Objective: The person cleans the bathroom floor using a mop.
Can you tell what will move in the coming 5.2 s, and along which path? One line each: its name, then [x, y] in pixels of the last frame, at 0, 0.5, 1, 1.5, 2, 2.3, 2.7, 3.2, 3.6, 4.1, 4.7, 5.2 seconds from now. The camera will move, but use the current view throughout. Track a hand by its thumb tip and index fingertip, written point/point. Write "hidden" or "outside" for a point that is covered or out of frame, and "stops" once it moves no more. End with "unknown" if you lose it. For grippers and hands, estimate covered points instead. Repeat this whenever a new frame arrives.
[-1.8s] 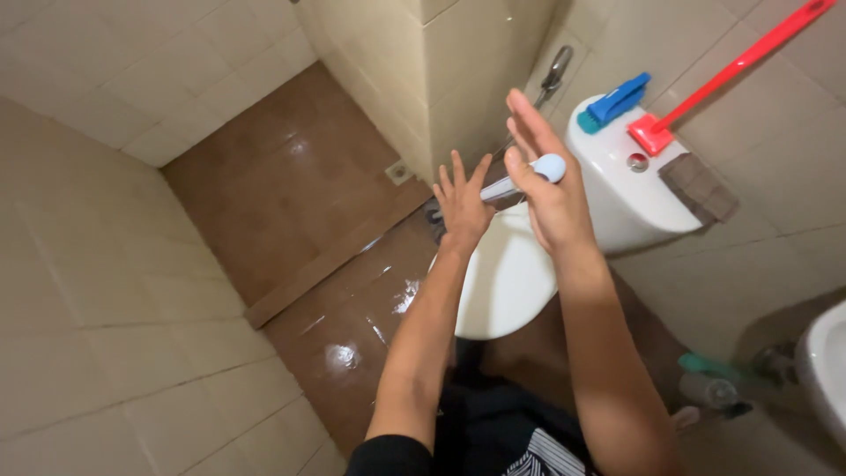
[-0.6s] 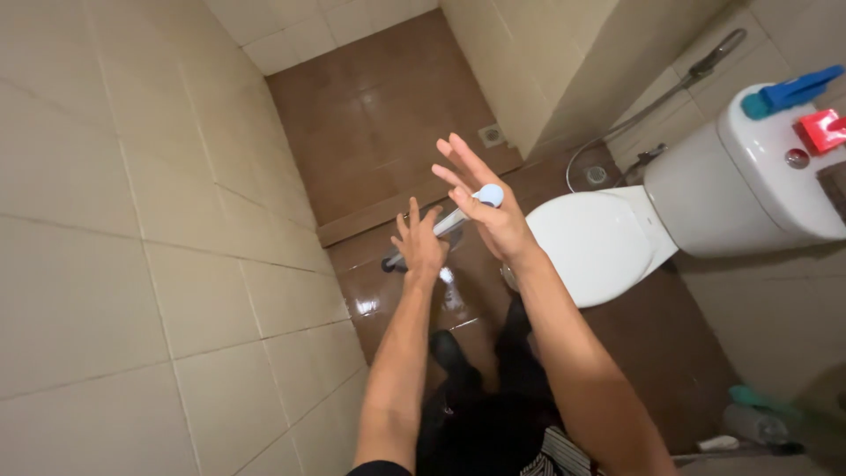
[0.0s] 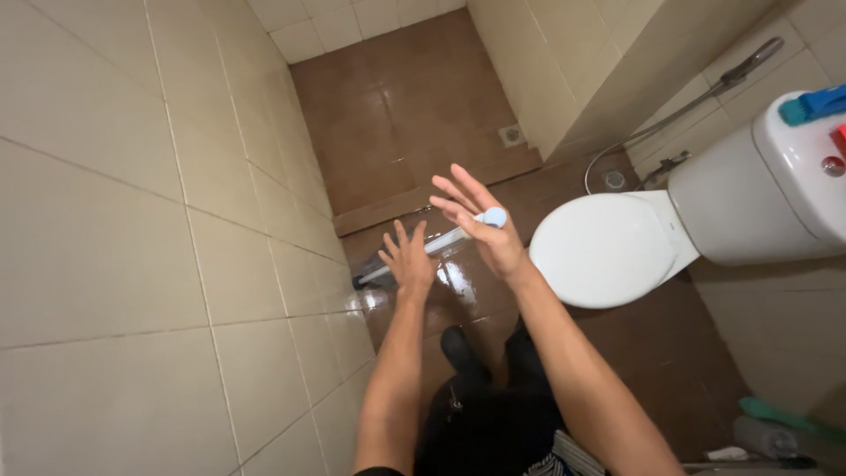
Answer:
mop with pale blue handle and grey head: [436, 245] [446, 255] [481, 245] [585, 200] [688, 167] [726, 160] [713, 161] [634, 184] [561, 222] [512, 253] [482, 283] [518, 272]
left hand: [434, 262]/[421, 222] [438, 264]/[422, 217] [473, 259]/[450, 208] [559, 216]/[547, 161] [641, 183]/[638, 133] [673, 176]/[672, 127] [660, 183]/[670, 131] [598, 197]/[601, 150] [537, 235]/[534, 191] [500, 260]/[499, 225] [480, 289]/[469, 255] [504, 275]/[493, 242]
right hand: [460, 218]/[456, 167] [480, 238]/[487, 177] [542, 204]/[531, 164] [697, 136]/[684, 96] [833, 97]/[824, 55] outside outside/[830, 64] [743, 138]/[713, 102] [644, 191]/[615, 154] [590, 219]/[569, 168] [544, 262]/[526, 222] [616, 242]/[585, 209]

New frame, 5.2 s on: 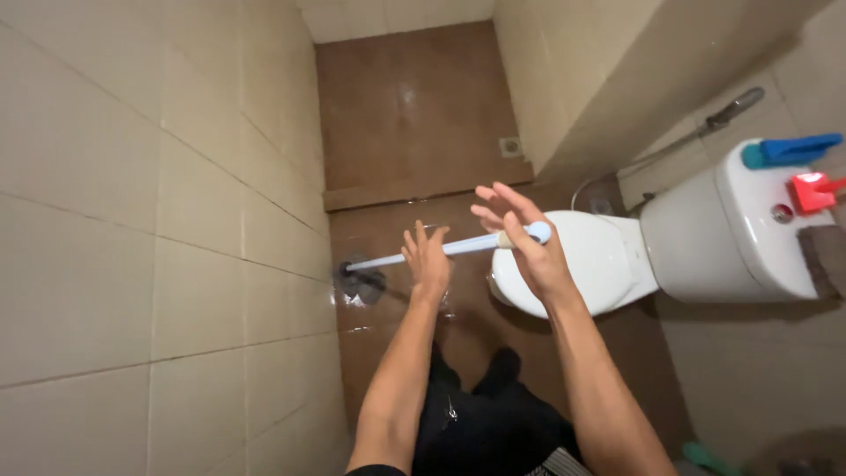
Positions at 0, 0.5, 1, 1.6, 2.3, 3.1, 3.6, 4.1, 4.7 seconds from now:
mop with pale blue handle and grey head: [448, 249] [534, 247] [577, 240] [528, 235] [472, 256] [393, 270] [378, 264] [409, 221] [420, 138]
left hand: [449, 260]/[445, 227] [524, 248]/[527, 220] [566, 239]/[568, 212] [522, 243]/[536, 219] [481, 267]/[492, 248] [403, 278]/[397, 231] [386, 265]/[381, 257] [400, 226]/[401, 202] [394, 146]/[405, 117]
right hand: [509, 217]/[497, 188] [587, 218]/[576, 182] [627, 218]/[613, 183] [566, 197]/[579, 154] [517, 215]/[581, 173] [406, 254]/[417, 210] [363, 281]/[372, 229] [421, 228]/[428, 188] [458, 139]/[476, 70]

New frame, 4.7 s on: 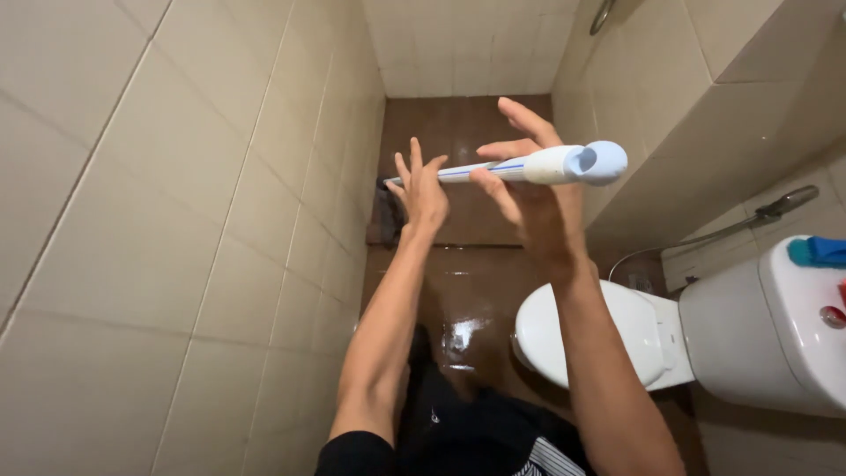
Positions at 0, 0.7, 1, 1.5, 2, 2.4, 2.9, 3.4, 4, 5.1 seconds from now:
mop with pale blue handle and grey head: [449, 175] [438, 137] [430, 147] [451, 152] [442, 163] [430, 166] [422, 139] [401, 82] [404, 61] [472, 155]
left hand: [430, 182]/[443, 159] [442, 153]/[446, 147] [446, 174]/[440, 162] [463, 176]/[461, 170] [465, 192]/[466, 181] [450, 186]/[451, 178] [444, 159]/[431, 150] [425, 109]/[414, 101] [429, 82]/[423, 77] [505, 187]/[510, 164]
right hand: [473, 172]/[493, 118] [419, 125]/[423, 106] [394, 125]/[406, 115] [438, 113]/[443, 123] [452, 165]/[450, 165] [428, 177]/[430, 175] [418, 160]/[415, 143] [394, 94]/[393, 74] [396, 69]/[399, 51] [458, 141]/[470, 129]

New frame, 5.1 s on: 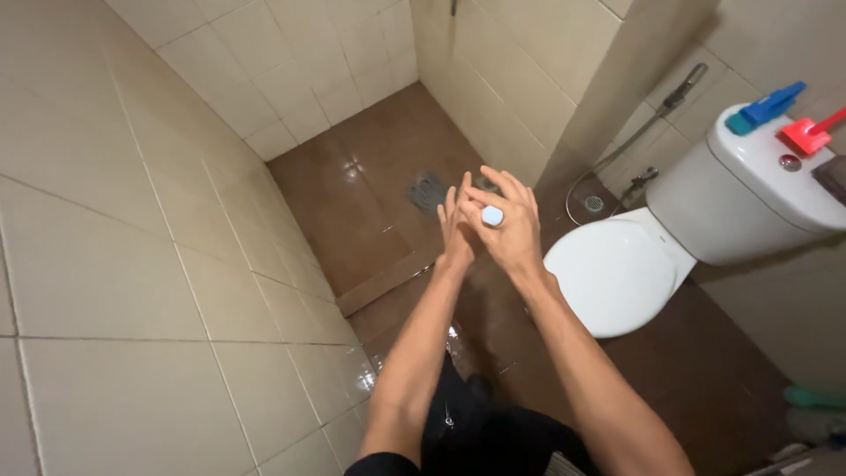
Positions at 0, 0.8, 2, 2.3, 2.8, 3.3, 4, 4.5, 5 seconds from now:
mop with pale blue handle and grey head: [463, 205] [444, 165] [426, 127] [433, 146] [446, 168] [438, 176] [418, 112] [409, 81] [410, 99]
left hand: [500, 213]/[486, 187] [473, 176]/[467, 159] [449, 150]/[448, 134] [463, 165]/[459, 147] [469, 156]/[457, 138] [457, 188]/[453, 173] [439, 138]/[438, 126] [429, 109]/[428, 99] [432, 129]/[434, 115]
right hand: [465, 209]/[468, 189] [434, 153]/[435, 138] [414, 140]/[427, 123] [424, 157]/[434, 142] [443, 140]/[448, 135] [424, 175]/[427, 161] [413, 121]/[412, 106] [399, 89]/[398, 72] [400, 112]/[410, 93]

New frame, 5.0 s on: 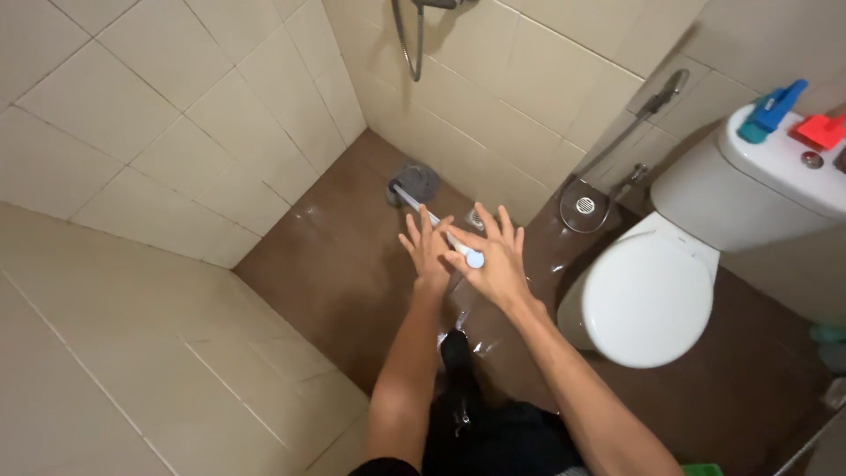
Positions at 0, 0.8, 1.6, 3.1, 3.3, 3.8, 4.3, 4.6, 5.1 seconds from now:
mop with pale blue handle and grey head: [434, 219] [522, 309] [494, 280] [544, 206] [565, 228] [581, 270] [566, 245] [530, 209] [491, 170]
left hand: [456, 233]/[451, 216] [532, 292]/[520, 282] [509, 286]/[502, 278] [574, 241]/[585, 205] [592, 262]/[609, 226] [615, 294]/[640, 249] [582, 262]/[627, 233] [533, 233]/[574, 205] [499, 199]/[537, 177]
right hand: [446, 259]/[448, 231] [547, 344]/[541, 324] [516, 333]/[512, 314] [663, 214]/[668, 193] [696, 246]/[704, 222] [714, 291]/[726, 264] [698, 257]/[712, 232] [603, 199]/[618, 181] [545, 146]/[593, 139]

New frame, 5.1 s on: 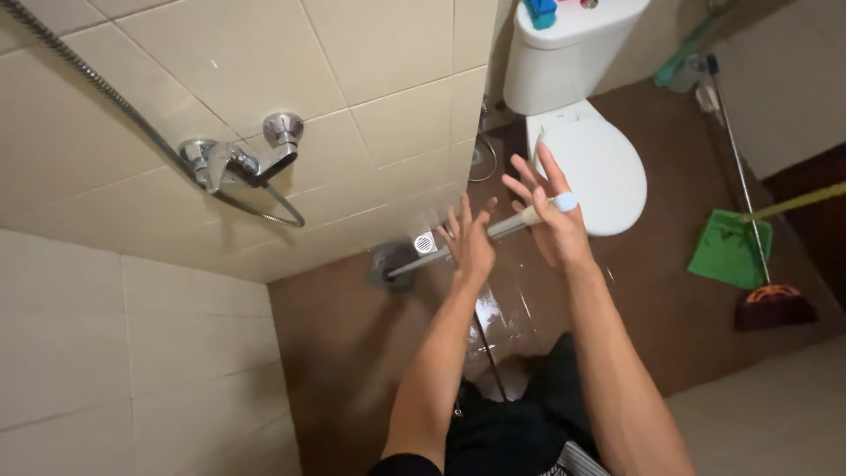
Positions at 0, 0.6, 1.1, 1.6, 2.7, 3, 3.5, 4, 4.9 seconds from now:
mop with pale blue handle and grey head: [476, 237] [385, 273] [327, 286] [319, 278] [326, 309] [376, 309] [461, 307] [503, 308] [389, 318]
left hand: [483, 241]/[493, 199] [401, 269]/[398, 231] [352, 285]/[326, 242] [351, 272]/[323, 233] [360, 306]/[344, 277] [401, 295]/[387, 256] [491, 298]/[460, 256] [510, 302]/[510, 281] [411, 309]/[416, 293]
right hand: [536, 193]/[543, 148] [434, 232]/[443, 201] [365, 249]/[372, 217] [358, 236]/[360, 204] [362, 271]/[380, 232] [425, 272]/[437, 226] [493, 310]/[505, 251] [547, 316]/[549, 263] [395, 321]/[403, 258]

